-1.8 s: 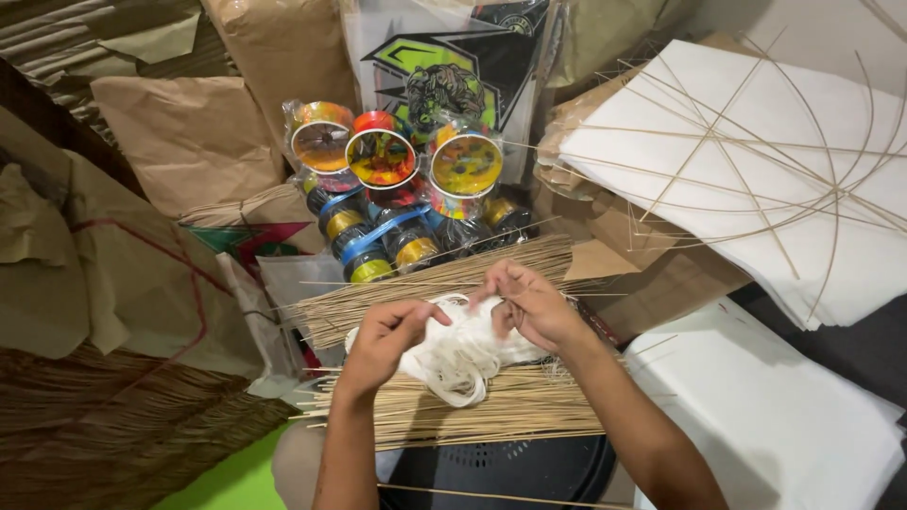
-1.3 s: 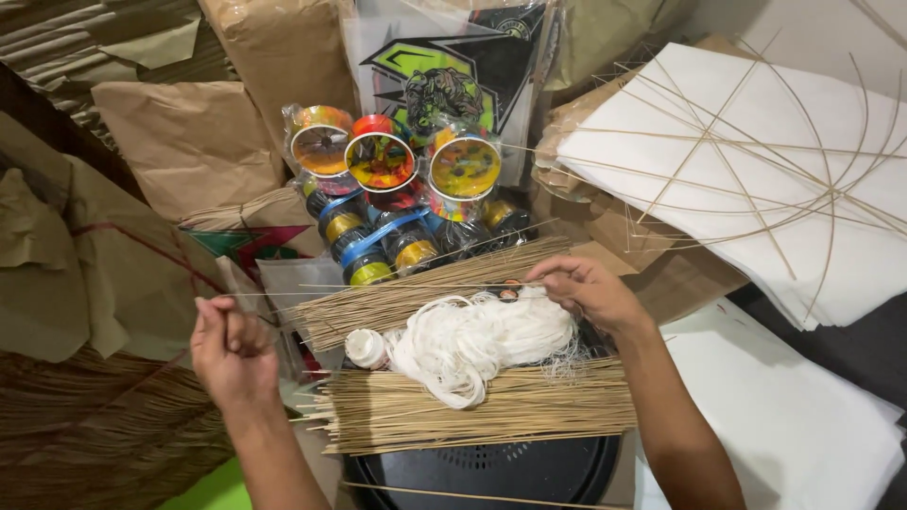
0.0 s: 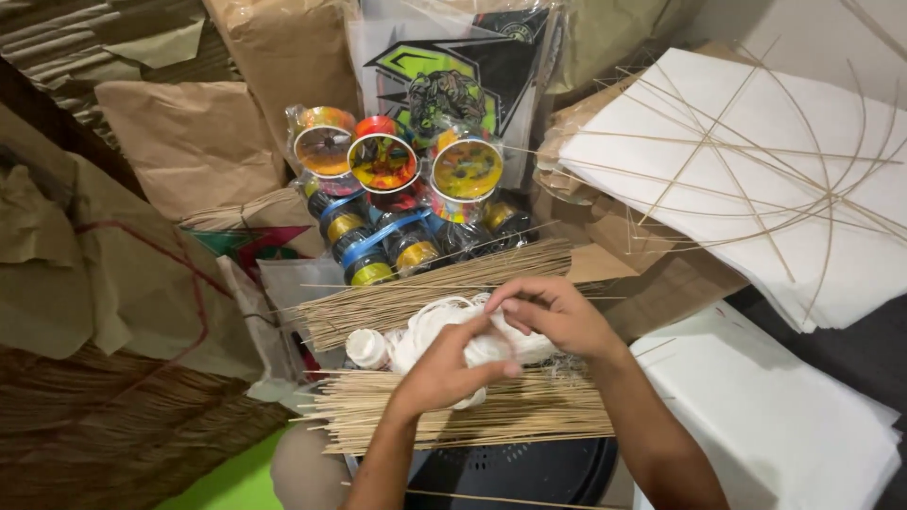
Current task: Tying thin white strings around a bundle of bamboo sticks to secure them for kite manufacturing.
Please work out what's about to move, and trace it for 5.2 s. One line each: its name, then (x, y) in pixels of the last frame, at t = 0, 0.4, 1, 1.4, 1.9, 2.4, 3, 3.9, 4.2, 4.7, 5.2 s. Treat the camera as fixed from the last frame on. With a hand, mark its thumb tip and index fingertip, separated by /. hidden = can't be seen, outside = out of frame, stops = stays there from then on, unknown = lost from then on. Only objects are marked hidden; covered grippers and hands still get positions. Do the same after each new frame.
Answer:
thin white string strand: (493, 320) (505, 292) (513, 309) (519, 315) (539, 322) (544, 343) (589, 304) (552, 342) (565, 317) (575, 317) (558, 326)
left hand: (513, 374)/(514, 330) (433, 296)/(448, 304) (433, 307)/(444, 316) (440, 307)/(451, 318) (472, 320)/(482, 333) (543, 341)/(546, 352) (489, 319)/(500, 331) (545, 337)/(552, 346) (521, 337)/(525, 345) (507, 329)/(515, 337) (526, 338)/(531, 345)
right hand: (502, 301)/(483, 304) (572, 295)/(561, 268) (595, 301)/(584, 303) (603, 310)/(599, 308) (615, 315)/(617, 314) (552, 377)/(535, 314) (691, 282)/(685, 278) (558, 369)/(541, 306) (617, 303)/(607, 297) (645, 307)/(659, 317) (591, 316)/(582, 312)

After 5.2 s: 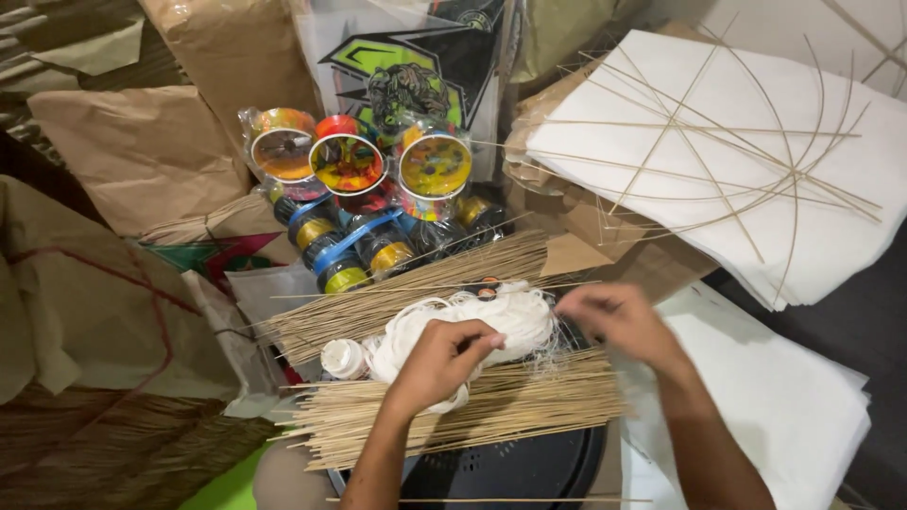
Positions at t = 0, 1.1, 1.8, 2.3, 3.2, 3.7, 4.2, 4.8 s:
thin white string strand: (531, 324) (550, 302) (519, 345) (556, 296) (548, 316) (541, 314) (546, 318) (523, 341)
left hand: (499, 340)/(505, 346) (486, 339)/(494, 345) (504, 343)/(511, 351) (489, 332)/(497, 334) (514, 334)/(520, 334) (504, 339)/(506, 317) (527, 346)/(533, 344) (513, 319)/(519, 319)
right hand: (565, 311)/(555, 307) (616, 267)/(609, 262) (535, 350)/(518, 348) (624, 262)/(621, 260) (588, 300)/(578, 297) (586, 297)/(576, 294) (571, 299)/(560, 287) (526, 363)/(523, 347)

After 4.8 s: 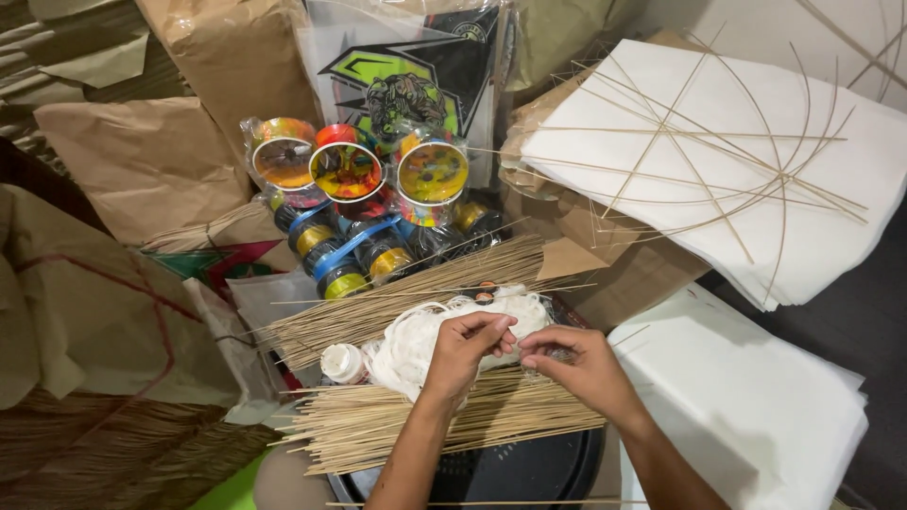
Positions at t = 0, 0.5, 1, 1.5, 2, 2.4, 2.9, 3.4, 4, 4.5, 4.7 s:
single thin bamboo stick: (486, 503) (486, 503) (486, 503) (486, 503) (488, 501) (457, 493) (410, 412) (402, 342) (409, 376) (432, 385) (443, 382)
thin white string strand: (517, 343) (515, 340) (518, 340) (534, 351) (539, 378) (552, 389) (453, 412) (451, 393) (505, 343) (477, 352) (457, 348)
left hand: (507, 321)/(514, 321) (505, 321)/(515, 321) (511, 325)/(519, 326) (485, 411)/(492, 403) outside/(454, 493) (435, 489)/(437, 496) (411, 414)/(408, 413) (406, 376)/(389, 340) (403, 360)/(413, 349) (441, 384)/(453, 378) (452, 387)/(464, 387)
right hand: (520, 364)/(517, 348) (518, 349)/(516, 346) (520, 349)/(520, 349) (588, 293)/(590, 286) (621, 284)/(626, 286) (672, 283)/(667, 288) (496, 419)/(495, 424) (485, 402)/(488, 405) (594, 319)/(593, 317) (503, 331)/(500, 331) (460, 326)/(461, 327)

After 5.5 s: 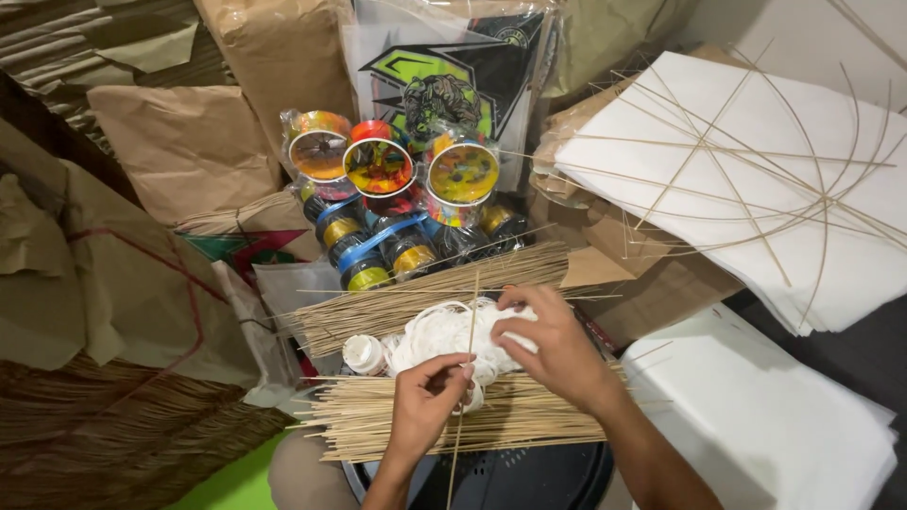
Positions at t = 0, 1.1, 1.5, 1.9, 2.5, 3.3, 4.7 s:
single thin bamboo stick: (462, 397) (473, 378) (477, 375) (494, 384) (478, 397) (441, 386) (458, 425)
thin white string strand: (485, 350) (477, 361) (481, 360) (496, 378) (484, 392) stops
left hand: (472, 371)/(476, 356) (478, 372)/(474, 376) (481, 382)/(486, 363) (489, 398)/(501, 383) (483, 405)/(482, 396) (485, 401)/(487, 395) (488, 393)/(488, 396)
right hand: (496, 338)/(496, 343) (468, 356)/(477, 355) (474, 361)/(483, 360) (497, 365)/(499, 379) (487, 388)/(490, 393) (478, 387)/(477, 392) (498, 379)/(500, 379)

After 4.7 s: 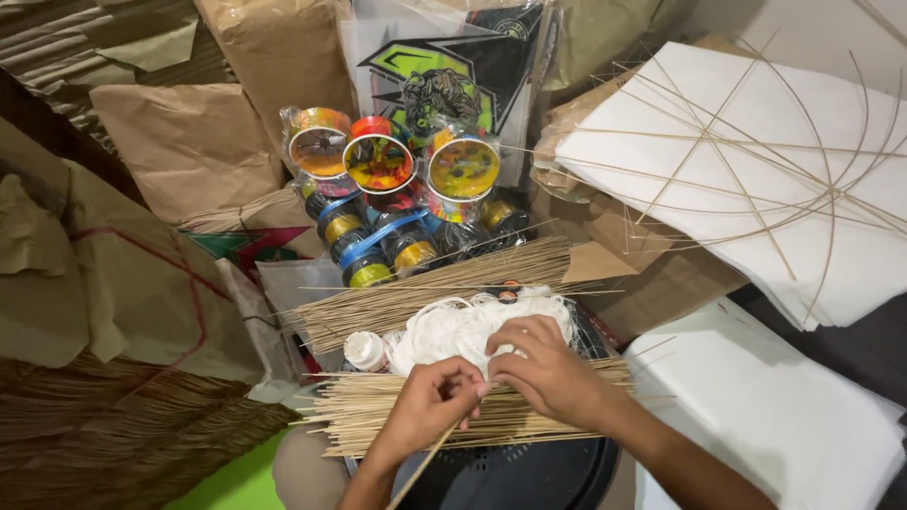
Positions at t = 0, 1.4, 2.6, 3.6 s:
single thin bamboo stick: (456, 422) (467, 371) stops
thin white string strand: (485, 385) (471, 294) stops
left hand: (487, 389)/(488, 392) (476, 302)/(475, 304) (463, 308)/(457, 304) (460, 305)/(470, 299)
right hand: (496, 376)/(499, 376) (464, 284)/(462, 281) (469, 298)/(468, 290) (469, 300)/(463, 296)

